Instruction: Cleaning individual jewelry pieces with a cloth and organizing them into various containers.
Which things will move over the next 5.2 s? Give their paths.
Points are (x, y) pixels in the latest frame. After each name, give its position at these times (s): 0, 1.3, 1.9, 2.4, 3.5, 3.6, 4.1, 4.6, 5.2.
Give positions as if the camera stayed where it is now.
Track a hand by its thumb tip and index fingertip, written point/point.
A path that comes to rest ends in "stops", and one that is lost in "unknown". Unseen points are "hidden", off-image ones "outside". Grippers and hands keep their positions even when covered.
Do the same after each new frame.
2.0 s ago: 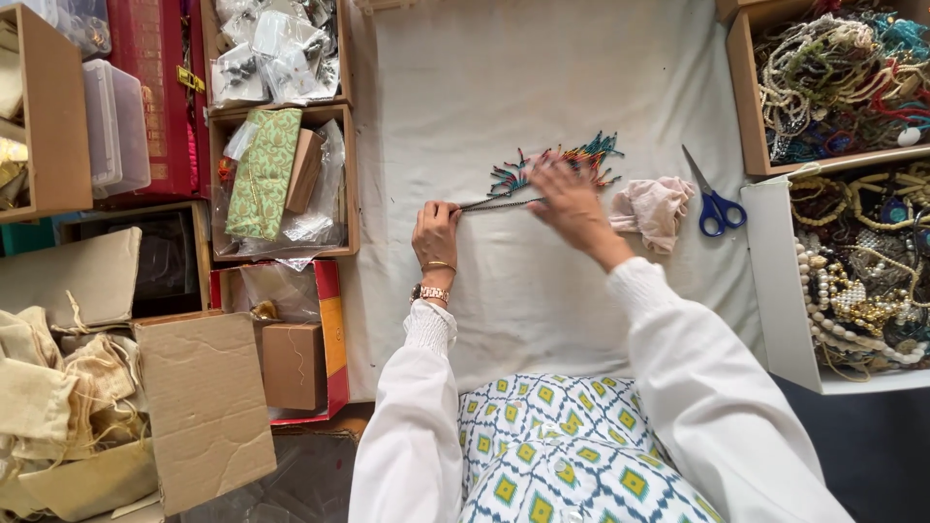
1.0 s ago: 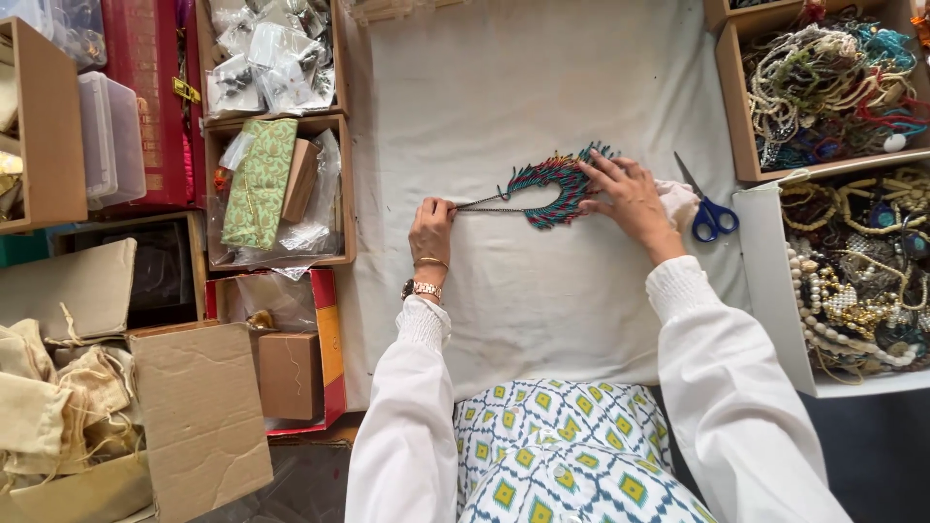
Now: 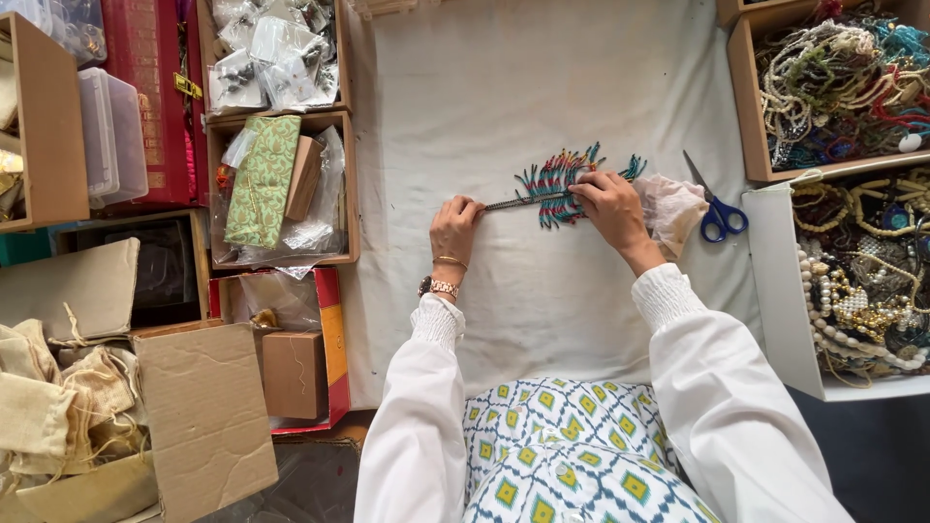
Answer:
teal and red beaded fringe necklace: (559, 190) (560, 189) (566, 193) (569, 189) (560, 184) (561, 183) (557, 187) (578, 184) (567, 185)
left hand: (483, 211)/(480, 207) (482, 211)/(479, 206) (497, 212)/(496, 199) (497, 210)/(498, 206) (464, 185)/(463, 180) (463, 178)/(458, 173) (498, 188)/(512, 176) (499, 200)/(491, 194) (523, 194)/(511, 178)
right hand: (575, 196)/(572, 186) (562, 193)/(560, 161) (589, 195)/(577, 183) (604, 203)/(587, 187) (564, 201)/(557, 186) (555, 206)/(545, 185) (554, 198)/(550, 175) (523, 196)/(515, 183) (589, 189)/(591, 169)

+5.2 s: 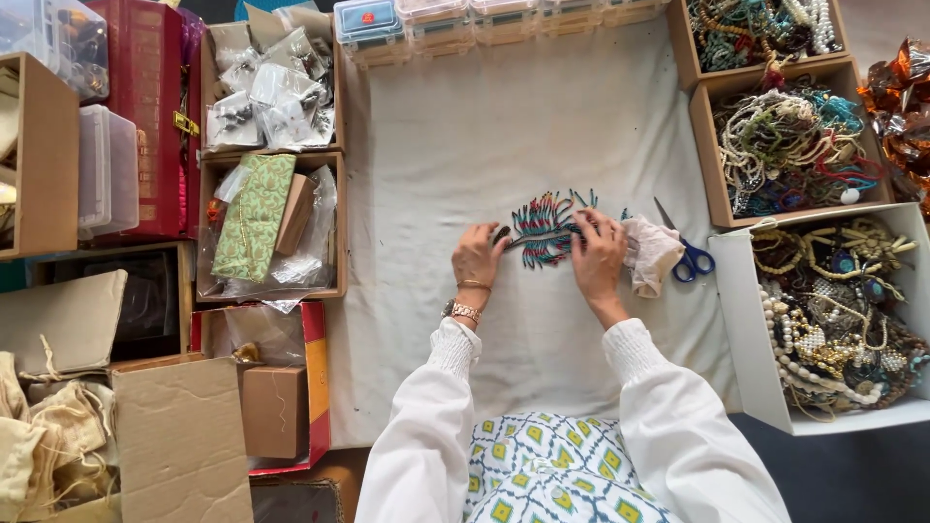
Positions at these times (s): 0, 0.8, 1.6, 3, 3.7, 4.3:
left hand: (507, 238)/(496, 223) (519, 242)/(520, 235) (508, 243)/(504, 238) (559, 268)/(558, 260) (574, 288)/(570, 266) (529, 274)/(519, 264)
right hand: (569, 235)/(572, 217) (572, 237)/(567, 226) (524, 248)/(521, 226) (571, 226)/(565, 219) (559, 236)/(545, 228) (550, 245)/(546, 240)

